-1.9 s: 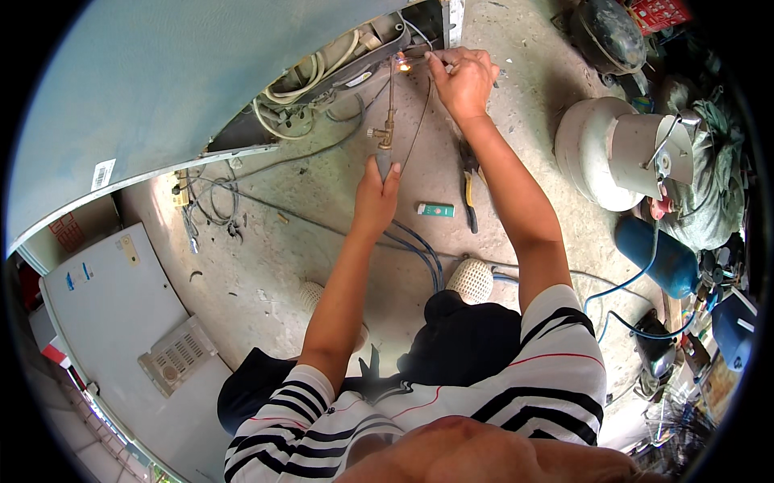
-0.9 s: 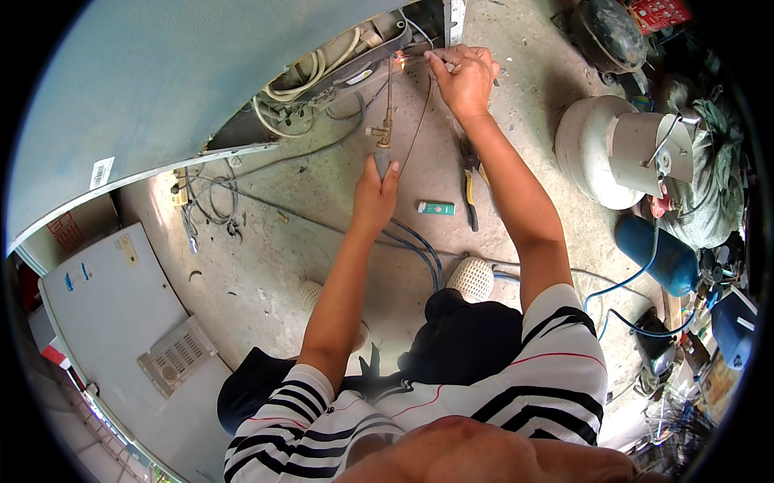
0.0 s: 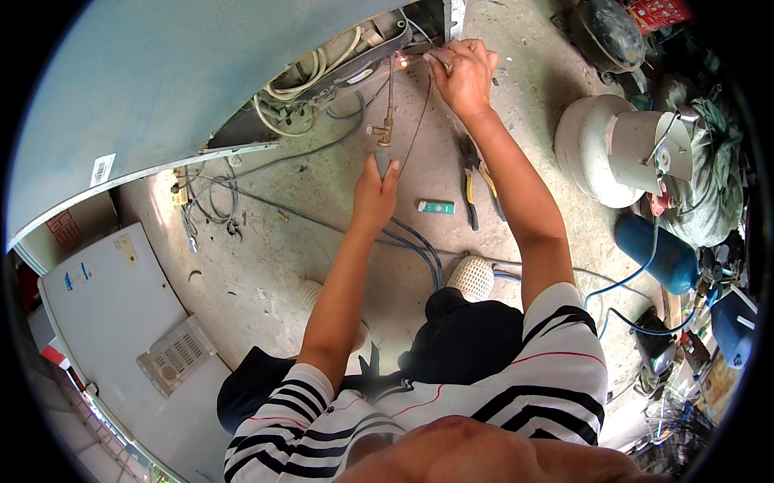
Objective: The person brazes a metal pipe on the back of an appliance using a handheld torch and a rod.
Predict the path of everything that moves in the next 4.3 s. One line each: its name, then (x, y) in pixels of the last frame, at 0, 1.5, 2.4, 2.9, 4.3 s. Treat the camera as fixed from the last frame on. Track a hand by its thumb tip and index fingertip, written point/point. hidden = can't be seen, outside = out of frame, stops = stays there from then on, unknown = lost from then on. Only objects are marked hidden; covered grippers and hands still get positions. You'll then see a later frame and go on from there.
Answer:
brass brazing torch with gray handle: (387, 133) (388, 133) (403, 127) (407, 123) (394, 109)
thin brazing rod: (420, 56) (439, 60) (495, 85) (547, 133) (570, 290)
left hand: (397, 162)/(387, 167) (396, 166)/(385, 164) (399, 163)/(384, 159) (397, 161)/(382, 153) (388, 145)/(374, 138)
right hand: (430, 59)/(433, 56) (456, 67)/(458, 69) (499, 88)/(490, 93) (572, 146)/(562, 152) (585, 312)/(579, 309)

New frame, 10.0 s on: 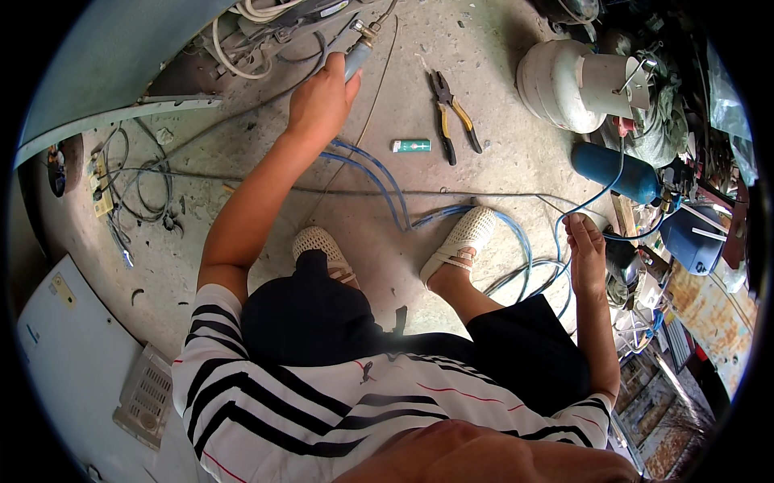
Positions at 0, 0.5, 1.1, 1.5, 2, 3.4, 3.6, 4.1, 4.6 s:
thin brazing rod: (553, 205) (552, 205) (551, 205) (552, 204) (552, 204) (551, 205) (551, 205) (532, 186) (485, 120)
right hand: (575, 216)/(565, 217) (573, 218)/(565, 217) (574, 215)/(565, 218) (575, 215)/(564, 217) (575, 213)/(564, 216) (573, 214)/(563, 216) (574, 214)/(563, 217) (554, 200)/(543, 203) (486, 138)/(485, 138)

